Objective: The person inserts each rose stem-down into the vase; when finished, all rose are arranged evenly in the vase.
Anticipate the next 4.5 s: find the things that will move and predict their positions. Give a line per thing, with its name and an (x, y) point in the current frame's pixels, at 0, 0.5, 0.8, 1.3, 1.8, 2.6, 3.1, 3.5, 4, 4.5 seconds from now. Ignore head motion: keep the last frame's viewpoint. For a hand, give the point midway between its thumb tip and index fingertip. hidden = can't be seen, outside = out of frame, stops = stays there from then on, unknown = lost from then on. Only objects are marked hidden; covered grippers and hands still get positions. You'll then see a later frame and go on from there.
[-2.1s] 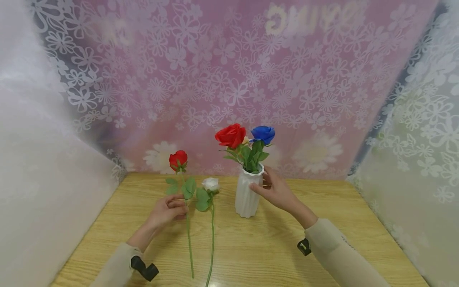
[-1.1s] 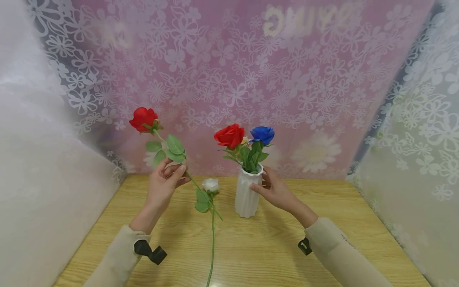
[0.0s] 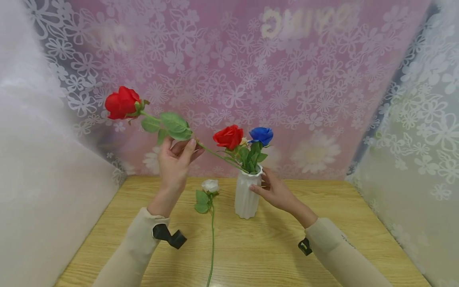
red rose with leafy stem: (164, 124) (180, 125) (195, 130) (223, 133) (226, 136) (236, 144) (235, 148) (233, 146) (235, 148) (234, 150)
left hand: (197, 137) (211, 140) (223, 144) (242, 155) (246, 157) (251, 166) (250, 167) (248, 161) (249, 164) (243, 183)

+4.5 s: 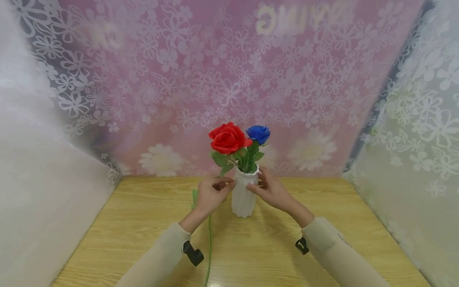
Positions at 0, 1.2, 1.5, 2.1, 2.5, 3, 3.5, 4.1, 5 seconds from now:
white rose with leafy stem: (209, 220) (209, 220) (210, 214) (202, 200) (193, 177) (181, 158) (171, 151) (182, 147) (215, 145)
left hand: (240, 182) (215, 217) (215, 218) (210, 202) (207, 185) (207, 172) (203, 158) (216, 158) (244, 161)

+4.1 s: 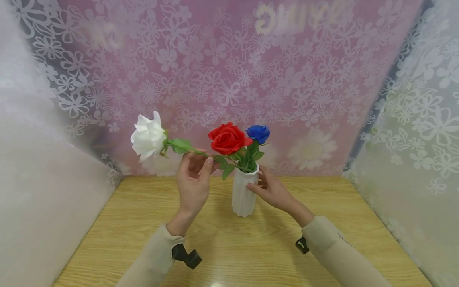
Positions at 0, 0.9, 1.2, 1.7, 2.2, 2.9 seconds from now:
white rose with leafy stem: (181, 147) (215, 144) (232, 147) (246, 152) (264, 154) (264, 157)
left hand: (216, 157) (244, 161) (250, 164) (252, 166) (258, 165) (260, 165)

